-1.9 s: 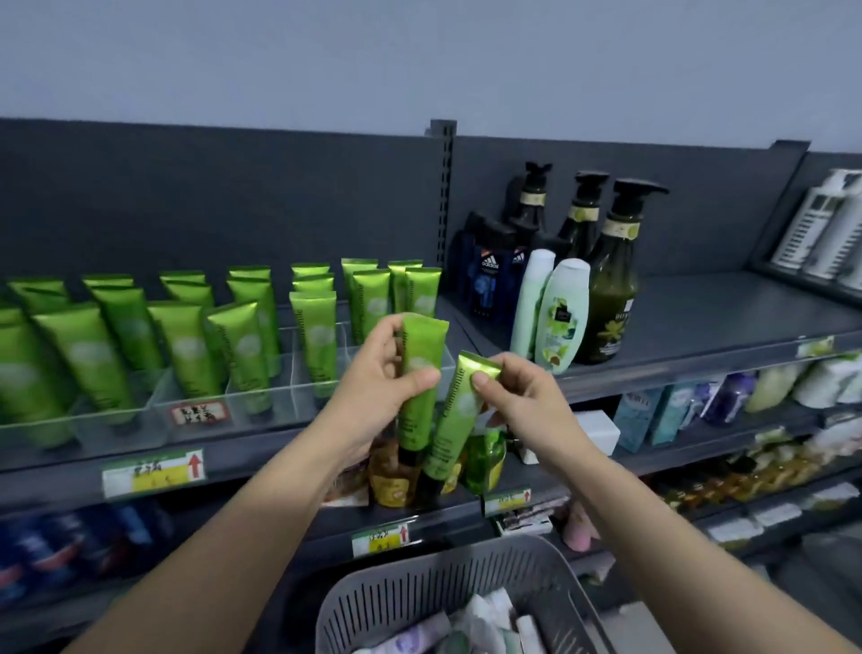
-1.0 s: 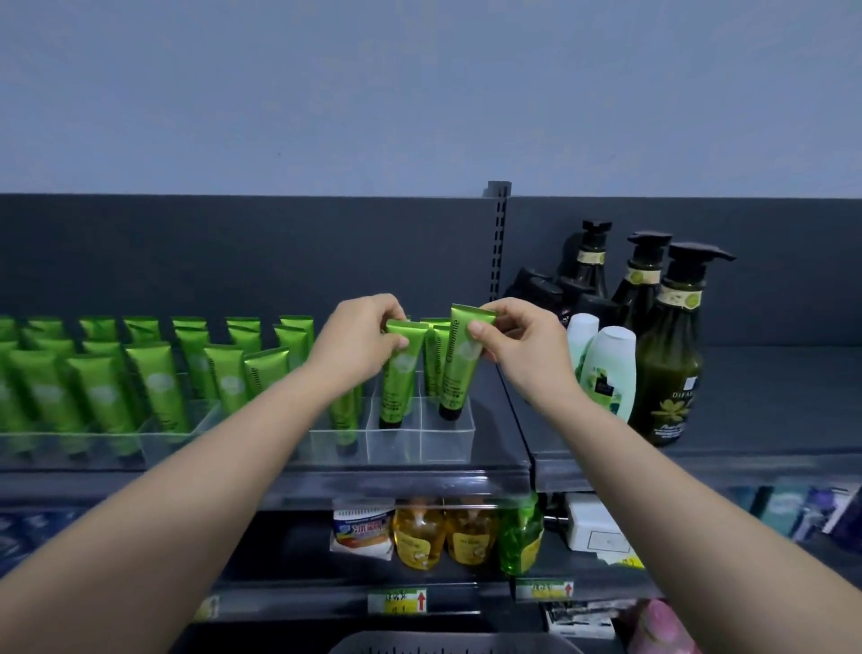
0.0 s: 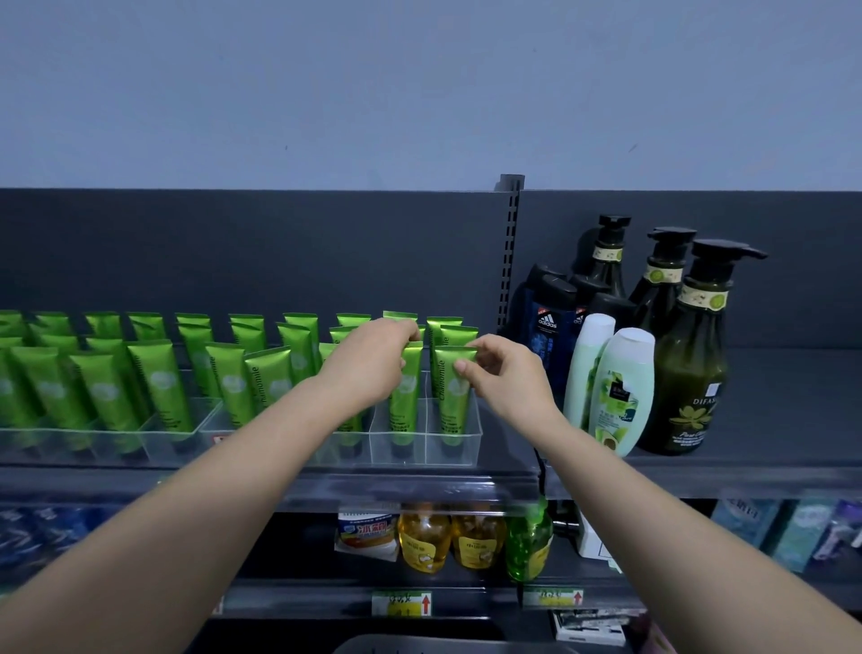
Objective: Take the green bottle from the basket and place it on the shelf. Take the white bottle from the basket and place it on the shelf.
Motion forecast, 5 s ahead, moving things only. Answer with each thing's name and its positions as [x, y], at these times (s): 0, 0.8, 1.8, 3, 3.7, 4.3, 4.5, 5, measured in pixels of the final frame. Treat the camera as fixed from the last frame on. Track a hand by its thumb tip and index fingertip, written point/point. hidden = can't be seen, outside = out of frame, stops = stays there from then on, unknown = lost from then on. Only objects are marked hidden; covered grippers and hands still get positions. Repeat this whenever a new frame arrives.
white tube with purple label: [408, 461] [408, 461] [408, 461] outside outside outside outside outside
left hand: [389, 355]/[416, 329] [398, 410]/[422, 370] outside outside outside outside outside outside
right hand: [454, 361]/[459, 352] [486, 426]/[502, 384] outside outside outside outside outside outside

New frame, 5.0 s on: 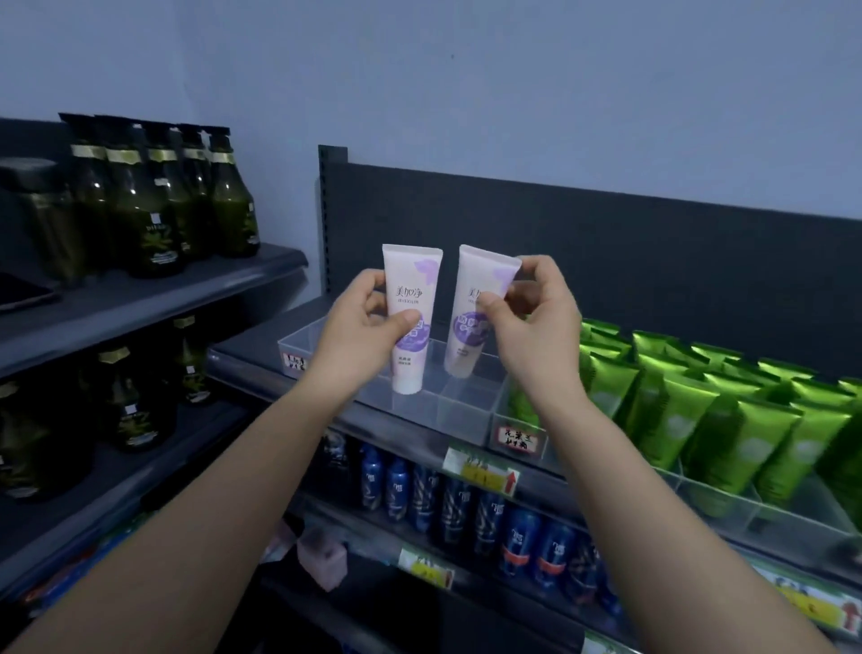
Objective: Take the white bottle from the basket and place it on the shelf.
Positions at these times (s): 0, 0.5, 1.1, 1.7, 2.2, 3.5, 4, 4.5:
white tube with purple label: [411, 317] [418, 285] [427, 289] [446, 321] [444, 333] stops
white tube with purple label: [474, 312] [467, 307] [470, 329] [479, 342] stops
left hand: [413, 315]/[409, 289] [427, 286]/[419, 266] [437, 292]/[429, 274] [454, 324]/[450, 306] [450, 334]/[449, 315] [690, 440]/[696, 403] outside outside
right hand: [484, 295]/[501, 275] [486, 284]/[489, 271] [493, 305]/[491, 293] [510, 313]/[501, 303] [507, 316]/[496, 307] outside outside outside

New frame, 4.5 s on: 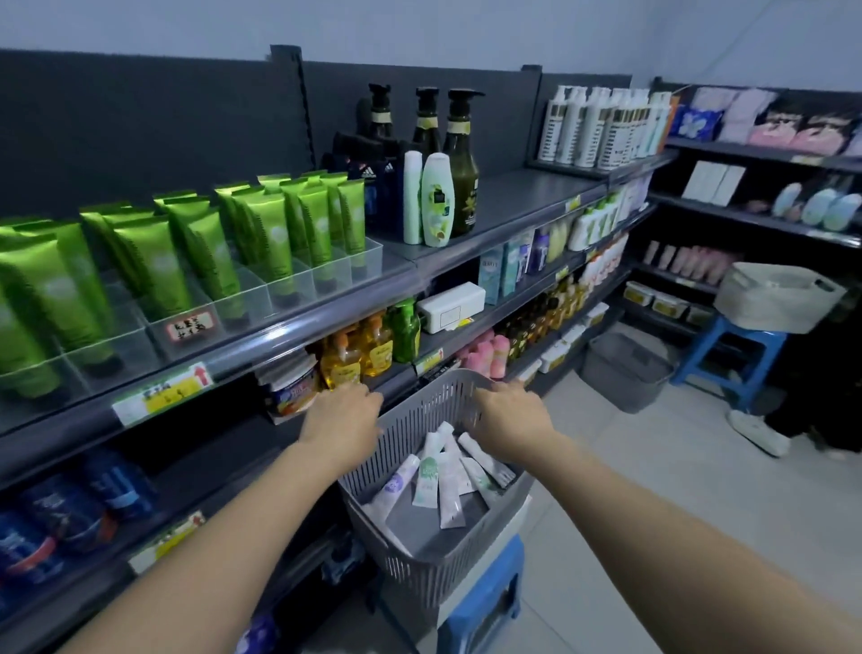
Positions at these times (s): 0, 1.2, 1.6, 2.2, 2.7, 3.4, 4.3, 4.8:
white tube with green label: hidden [391, 535] [378, 544] [408, 467] [359, 475] outside hidden hidden
white tube with purple label: [450, 491] [450, 491] [456, 494] [436, 488] [409, 445] outside outside hidden
left hand: [382, 423]/[375, 402] [394, 546]/[393, 532] [388, 553]/[385, 547] [426, 465]/[404, 465] [360, 443]/[356, 454] outside unknown
right hand: [473, 423]/[480, 404] [476, 494]/[468, 488] [463, 491]/[452, 492] [449, 491]/[439, 488] [393, 437]/[395, 453] [156, 621]/[146, 629] outside unknown

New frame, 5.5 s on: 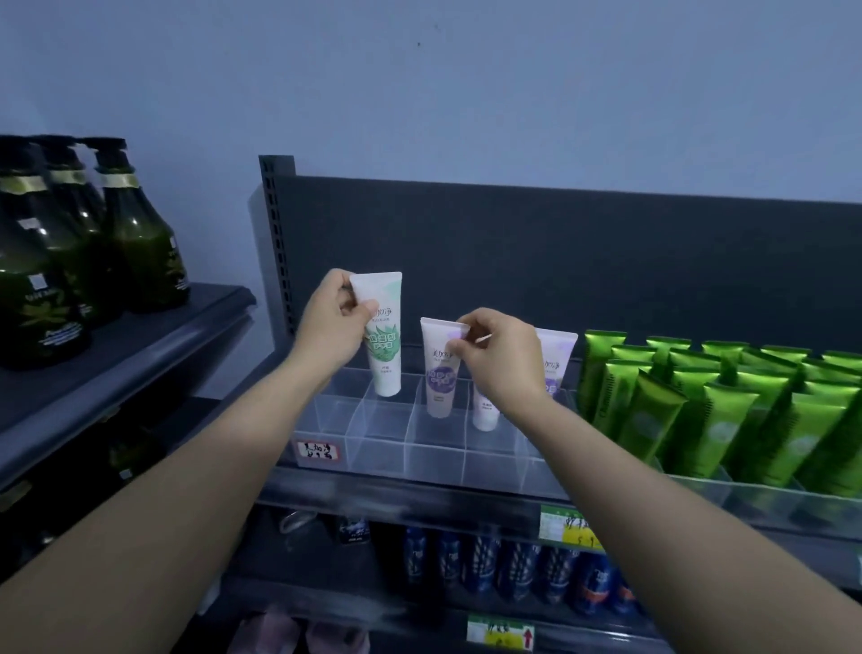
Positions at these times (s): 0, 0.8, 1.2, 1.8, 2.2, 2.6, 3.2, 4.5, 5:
white tube with green label: [382, 333] [393, 363] stops
left hand: [370, 303]/[368, 295] [388, 335]/[386, 327] [386, 340]/[386, 303] [563, 306]/[557, 278] outside outside outside outside outside
right hand: [451, 341]/[454, 332] [459, 337]/[452, 326] [460, 335]/[452, 308] [664, 334]/[660, 283] outside outside outside outside outside

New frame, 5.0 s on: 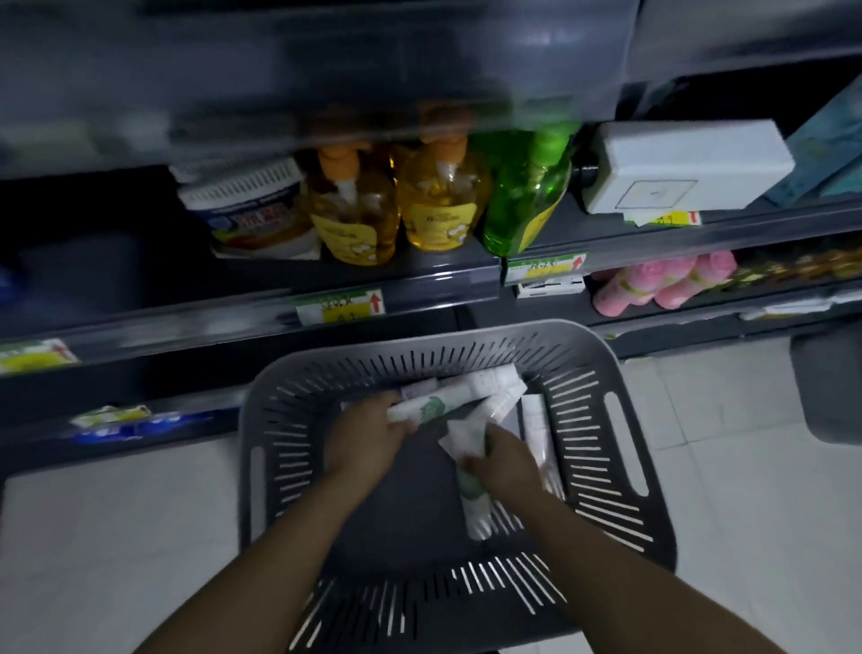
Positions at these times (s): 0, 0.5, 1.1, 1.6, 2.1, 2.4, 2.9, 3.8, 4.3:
white tube with green label: [439, 403] [295, 411] hidden hidden hidden hidden hidden hidden hidden
white tube with green label: [471, 476] [379, 426] outside hidden hidden hidden hidden hidden hidden
left hand: [411, 418]/[407, 403] [267, 403]/[278, 368] unknown
right hand: [459, 458]/[468, 442] [369, 397]/[390, 412] outside unknown

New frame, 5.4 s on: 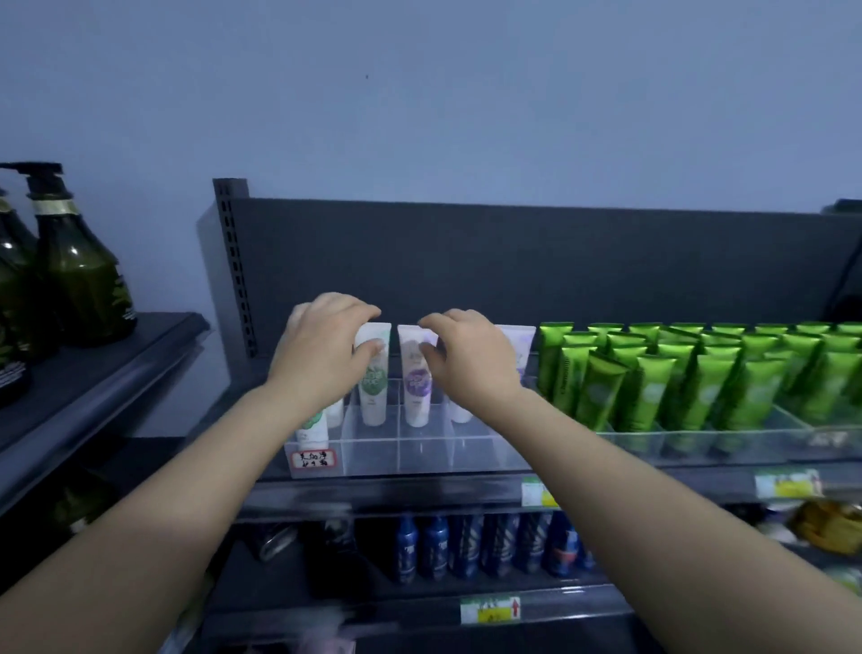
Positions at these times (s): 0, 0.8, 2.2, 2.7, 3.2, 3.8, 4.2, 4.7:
left hand: [380, 334]/[376, 307] [819, 516]/[794, 456] outside outside outside outside outside outside
right hand: [425, 339]/[422, 320] outside outside outside outside outside outside outside

